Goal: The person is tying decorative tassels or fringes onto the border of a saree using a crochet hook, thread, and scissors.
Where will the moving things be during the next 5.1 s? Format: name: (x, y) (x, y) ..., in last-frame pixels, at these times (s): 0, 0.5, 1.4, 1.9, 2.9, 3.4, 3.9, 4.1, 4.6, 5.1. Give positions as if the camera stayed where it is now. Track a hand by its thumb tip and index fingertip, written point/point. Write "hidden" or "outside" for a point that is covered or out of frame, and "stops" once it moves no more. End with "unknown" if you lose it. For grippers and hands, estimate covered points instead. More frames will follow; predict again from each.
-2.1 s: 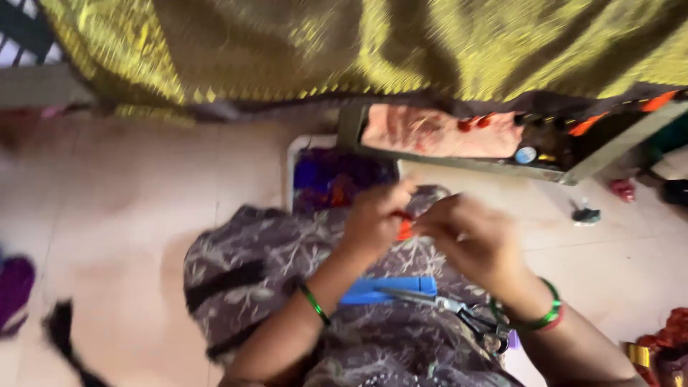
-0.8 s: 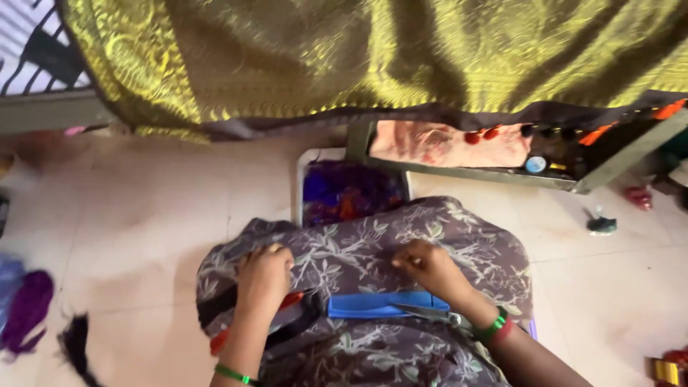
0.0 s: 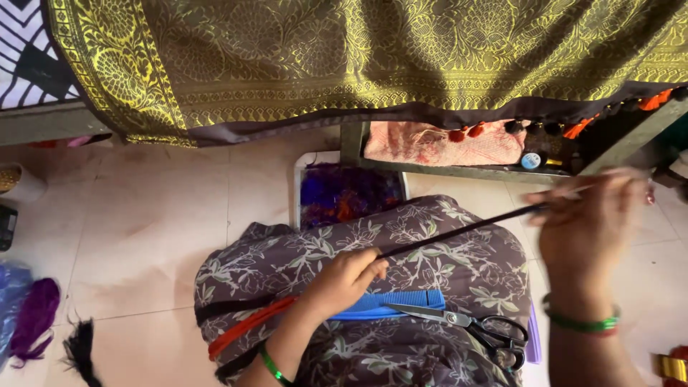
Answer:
black thread bundle with needle: (457, 231) (477, 217) (515, 191) (635, 191) (504, 240) (482, 239) (492, 246) (481, 245) (464, 255) (467, 249)
purple comb: (533, 333) (533, 333) (533, 333) (520, 300) (563, 237) (516, 230) (517, 237) (542, 235) (489, 242) (516, 239)
left hand: (385, 264)/(381, 273) (391, 216)/(384, 190) (459, 183)/(466, 177) (633, 206)/(645, 192) (417, 279)/(420, 285) (395, 268)/(399, 272) (394, 267)/(398, 272) (397, 275)/(401, 280) (394, 265)/(398, 270) (391, 264)/(395, 269)

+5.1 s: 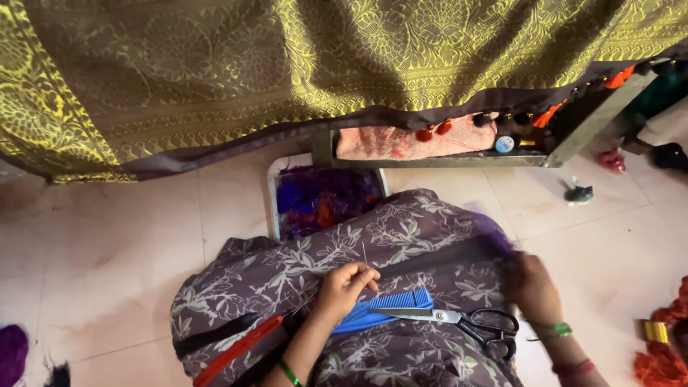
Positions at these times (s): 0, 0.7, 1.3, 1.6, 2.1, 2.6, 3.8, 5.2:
black thread bundle with needle: (441, 257) (436, 258) (450, 253) (445, 213) (574, 201) (490, 186) (480, 182) (458, 201)
purple comb: (492, 234) (462, 248) (535, 307) stops
black-handled scissors: (446, 316) (446, 316) (446, 316) (446, 316) (446, 316) (446, 316) (446, 316) (620, 254)
brown and gold saree: (323, 70) (323, 70) (323, 70) (323, 70) (323, 70) (323, 70) (314, 86) (325, 73)
left hand: (372, 272)/(377, 277) (370, 270)/(375, 274) (390, 240)/(391, 237) (437, 227)/(445, 206) (430, 233)/(425, 230) (449, 146)/(456, 147) (469, 175)/(469, 180) (511, 156)/(511, 149)
right hand: (512, 271)/(512, 259) (502, 283)/(496, 260) (515, 270)/(514, 256) (450, 226)/(447, 213) (679, 146)/(654, 142) (497, 162)/(497, 159) (487, 175)/(482, 178) (663, 326)/(665, 301)

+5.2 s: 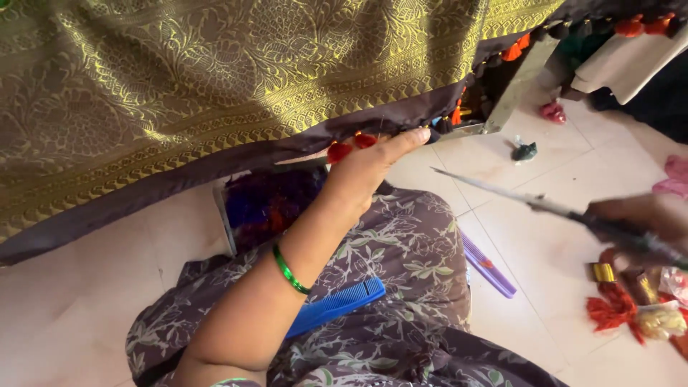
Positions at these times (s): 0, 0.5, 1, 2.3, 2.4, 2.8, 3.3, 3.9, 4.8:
black thread bundle with needle: (384, 188) (387, 187) hidden hidden hidden (386, 177) (385, 173) (391, 162) (402, 144)
black-handled scissors: (550, 206) (548, 158) (489, 227) (384, 293) stops
brown and gold saree: (231, 75) (236, 75) (233, 76) (206, 84) (204, 85) (210, 85) (211, 82) (210, 83) (213, 88)
left hand: (423, 136)/(425, 127) (427, 136)/(423, 144) (416, 129)/(404, 144) (380, 126)/(389, 143) (383, 122)/(390, 139) (386, 125)/(388, 132) (373, 137)/(388, 149) (379, 139)/(387, 144) (388, 129)/(403, 125)
right hand: (599, 265)/(599, 240) (620, 215)/(614, 180) (538, 272)/(527, 232) (387, 161)/(381, 162) (389, 160)/(382, 163) (407, 160)/(392, 162) (388, 160)/(384, 144) (417, 139)/(429, 136) (419, 112)/(432, 110)

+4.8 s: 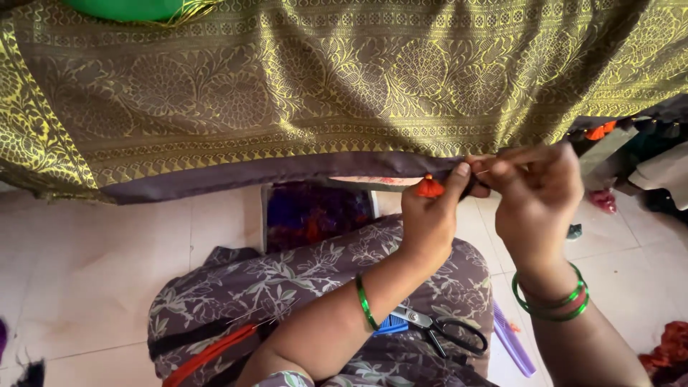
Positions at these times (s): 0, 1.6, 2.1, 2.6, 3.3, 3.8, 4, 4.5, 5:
black thread bundle with needle: (474, 186) (578, 121) (557, 142) (545, 262) (447, 186) (442, 209) (439, 207) (442, 205) (444, 201)
brown and gold saree: (325, 97) (326, 97) (327, 97) (338, 109) (327, 96) (336, 95) (330, 91) (339, 97) (336, 90)
left hand: (464, 170)/(478, 170) (453, 165)/(461, 164) (445, 161)/(447, 159) (447, 203)/(441, 208) (441, 188)/(451, 188) (427, 188)/(433, 183) (452, 173)/(448, 181) (454, 202)/(442, 187) (451, 179)/(448, 174)

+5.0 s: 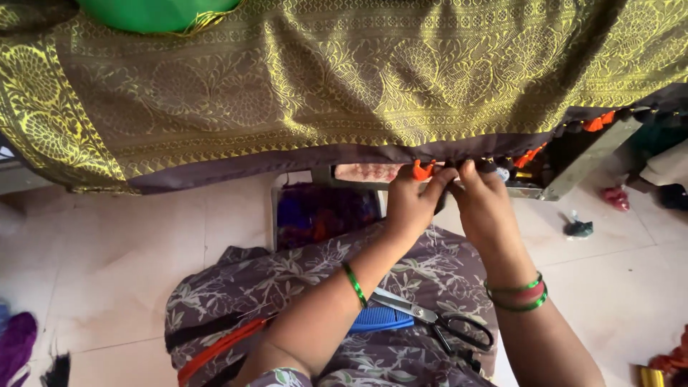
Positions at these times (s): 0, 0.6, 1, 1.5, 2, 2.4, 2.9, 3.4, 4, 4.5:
black thread bundle with needle: (444, 195) (436, 211) (428, 187) (435, 197) (448, 195) (438, 190) (434, 205) (439, 187) (444, 198) (445, 209)
blue comb: (378, 319) (378, 319) (378, 319) (318, 332) (505, 217) (520, 205) (523, 185) (515, 207) (419, 300) (419, 300)
brown and gold saree: (335, 88) (333, 129) (317, 143) (329, 99) (343, 92) (334, 88) (340, 91) (342, 87) (343, 92) (339, 99)
left hand: (450, 172)/(447, 168) (454, 158)/(456, 166) (448, 150)/(444, 159) (457, 156)/(455, 165) (466, 166)/(467, 173) (452, 157)/(458, 167) (450, 161)/(450, 169) (451, 161)/(454, 166) (444, 200)/(453, 202) (457, 181)/(442, 198)
right hand: (470, 167)/(463, 151) (453, 196)/(456, 192) (405, 310)/(398, 303) (349, 327)/(326, 309) (486, 223)/(475, 215) (496, 205)/(479, 199) (506, 185)/(487, 171) (494, 219)/(475, 205) (473, 187)/(466, 180) (453, 194)/(453, 207)

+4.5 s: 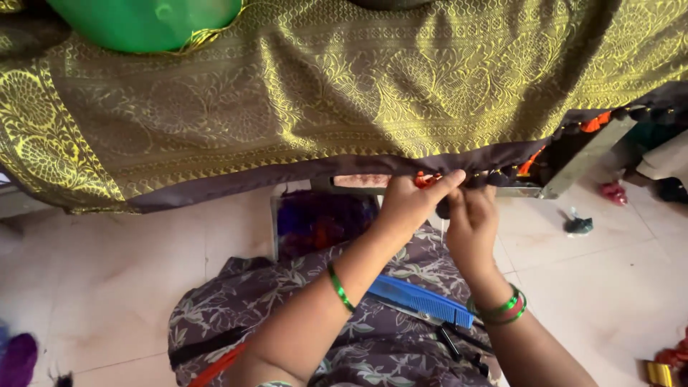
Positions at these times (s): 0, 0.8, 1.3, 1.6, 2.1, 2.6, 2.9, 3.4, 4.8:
black thread bundle with needle: (444, 205) (443, 213) (453, 203) (451, 207) (451, 217) (453, 200) (460, 211) (466, 209) (446, 183)
brown and gold saree: (333, 99) (337, 100) (348, 107) (336, 107) (335, 104) (338, 104) (335, 107) (335, 106) (291, 113)
left hand: (455, 178)/(440, 195) (460, 180)/(455, 190) (449, 212)/(438, 199) (451, 187)/(448, 180) (462, 186)/(464, 184) (453, 208)/(444, 201) (464, 189)/(462, 184) (467, 185)/(475, 184) (462, 181)/(467, 181)
right hand: (451, 191)/(451, 203) (452, 198)/(450, 194) (468, 175)/(457, 182) (465, 185)/(451, 189) (467, 196)/(461, 184) (466, 180)/(450, 189) (469, 192)/(454, 205) (468, 222)/(458, 233) (308, 35)/(307, 31)

